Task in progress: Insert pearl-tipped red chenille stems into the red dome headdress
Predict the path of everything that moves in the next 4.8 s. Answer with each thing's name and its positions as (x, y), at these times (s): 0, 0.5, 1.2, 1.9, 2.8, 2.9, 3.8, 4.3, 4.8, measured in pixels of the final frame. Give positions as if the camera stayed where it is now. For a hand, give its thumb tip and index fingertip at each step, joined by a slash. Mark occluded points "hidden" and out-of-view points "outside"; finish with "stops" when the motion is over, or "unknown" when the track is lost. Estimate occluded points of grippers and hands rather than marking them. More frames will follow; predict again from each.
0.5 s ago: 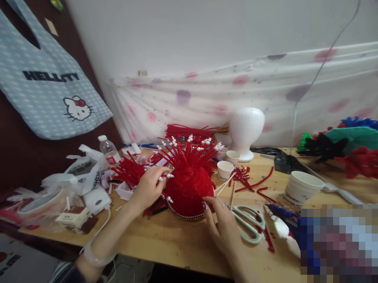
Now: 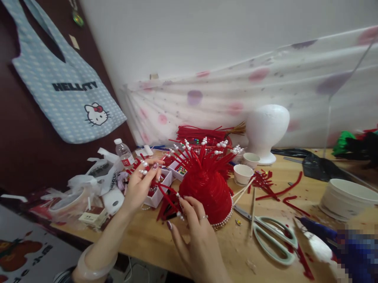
pair of pearl-tipped red chenille stems: (162, 187) (152, 192) (190, 190) (194, 192) (153, 199) (154, 210) (178, 212) (192, 215) (209, 207)
single pearl-tipped red chenille stem: hidden hidden hidden hidden (140, 184) (133, 191) (164, 213) (176, 225) (138, 183)
left hand: (158, 165)/(162, 164) (157, 174)/(162, 174) (187, 187)/(202, 176) (191, 187)/(204, 176) (153, 171)/(152, 171) (152, 175)/(150, 175) (150, 206)/(170, 187) (156, 232)/(181, 204) (151, 180)/(150, 171)
right hand: (177, 222)/(178, 200) (206, 203)/(205, 192) (205, 197)/(204, 181) (208, 194)/(209, 178) (177, 214)/(179, 195) (169, 211)/(168, 199) (181, 209)/(176, 208) (194, 213)/(185, 207) (209, 208)/(199, 201)

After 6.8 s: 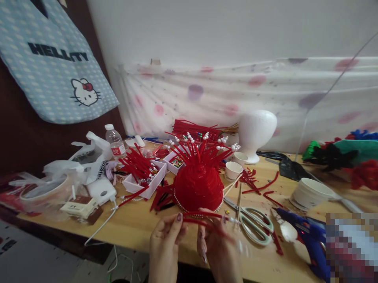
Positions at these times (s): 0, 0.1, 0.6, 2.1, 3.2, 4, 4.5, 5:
pair of pearl-tipped red chenille stems: (207, 224) (195, 205) (225, 233) (234, 241) (243, 255) (246, 253) (232, 258) (232, 255)
left hand: (183, 219)/(179, 218) (182, 219)/(178, 218) (198, 242)/(197, 243) (199, 241)/(204, 252) (204, 238)/(213, 243) (206, 240)/(215, 246) (204, 234)/(206, 251) (206, 237)/(208, 253)
right hand: (216, 220)/(197, 214) (207, 227)/(195, 212) (200, 233)/(202, 243) (208, 235)/(202, 242) (213, 237)/(209, 244) (216, 236)/(212, 243) (213, 240)/(209, 245) (212, 241)/(209, 247)

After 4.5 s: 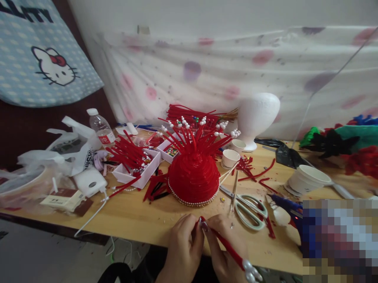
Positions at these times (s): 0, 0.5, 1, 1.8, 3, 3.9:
pair of pearl-tipped red chenille stems: (227, 247) (227, 244) (232, 243) (236, 267) (214, 252) (188, 237)
left hand: (199, 223)/(201, 239) (201, 226)/(203, 241) (199, 229)/(202, 227) (201, 232)/(206, 237) (206, 240)/(210, 220) (197, 228)/(206, 224)
right hand: (208, 229)/(204, 234) (208, 230)/(204, 236) (210, 230)/(206, 237) (215, 247)/(215, 251) (209, 233)/(201, 230) (207, 226)/(199, 229)

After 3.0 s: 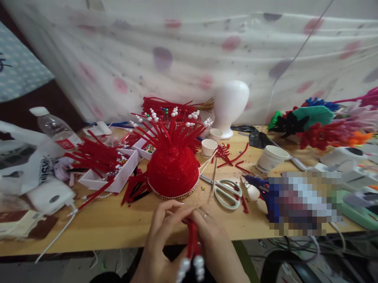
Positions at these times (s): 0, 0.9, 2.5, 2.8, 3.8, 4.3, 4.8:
pair of pearl-tipped red chenille stems: (193, 240) (168, 231) (139, 213) (135, 212) stops
blue hot glue gun: (263, 188) (263, 188) hidden (212, 226) (188, 229) (191, 231) (190, 233)
left hand: (185, 231)/(187, 211) (176, 221)/(185, 215) (156, 205)/(155, 206) (147, 205)/(148, 205) stops

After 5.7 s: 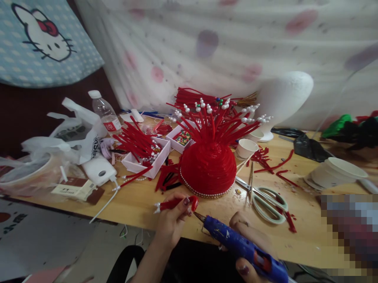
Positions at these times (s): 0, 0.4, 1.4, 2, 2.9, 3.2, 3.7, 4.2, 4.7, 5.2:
pair of pearl-tipped red chenille stems: (175, 204) (172, 205) (152, 152) (174, 117) (185, 130) stops
blue hot glue gun: (242, 248) (328, 223) (318, 204) stops
thin wooden stick: (251, 183) (251, 183) (251, 183) (251, 183) (251, 183) (251, 183) (251, 183) (251, 183) (251, 172) (262, 180)
left hand: (188, 200)/(185, 199) (189, 201)/(179, 197) (179, 150)/(172, 149) (181, 130)/(183, 133) (191, 140)/(193, 142) (192, 140)/(194, 141) (193, 141)/(195, 144) (193, 141)/(195, 143) (193, 141)/(195, 142) (193, 140)/(192, 141)
right hand: (239, 268)/(228, 254) (310, 210)/(299, 219) (270, 213)/(270, 202) (227, 167)/(221, 158) (219, 166)/(217, 157) (218, 165)/(217, 156) (219, 165)/(217, 157) (269, 148)/(268, 147) (253, 175)/(253, 173) (267, 173)/(256, 168)

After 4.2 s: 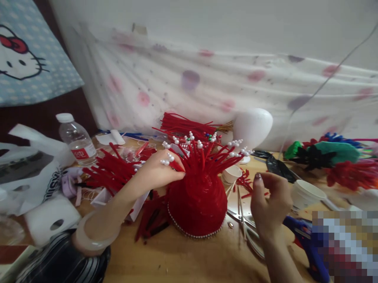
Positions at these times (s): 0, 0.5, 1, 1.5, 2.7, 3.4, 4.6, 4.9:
pair of pearl-tipped red chenille stems: (175, 164) (173, 162) (175, 162) (176, 161) (176, 159) stops
thin wooden stick: (241, 212) (239, 201) (253, 214) hidden (237, 185) (234, 187) (237, 185) (237, 185)
left hand: (182, 174)/(184, 176) (182, 174)/(184, 175) (182, 173)/(181, 173) (182, 173)/(182, 172) (184, 172)/(187, 173) (181, 172)/(181, 171) (182, 173)/(174, 172) (182, 173)/(173, 173)
right hand: (254, 179)/(252, 177) (241, 203)/(240, 200) (255, 204)/(244, 197) unknown

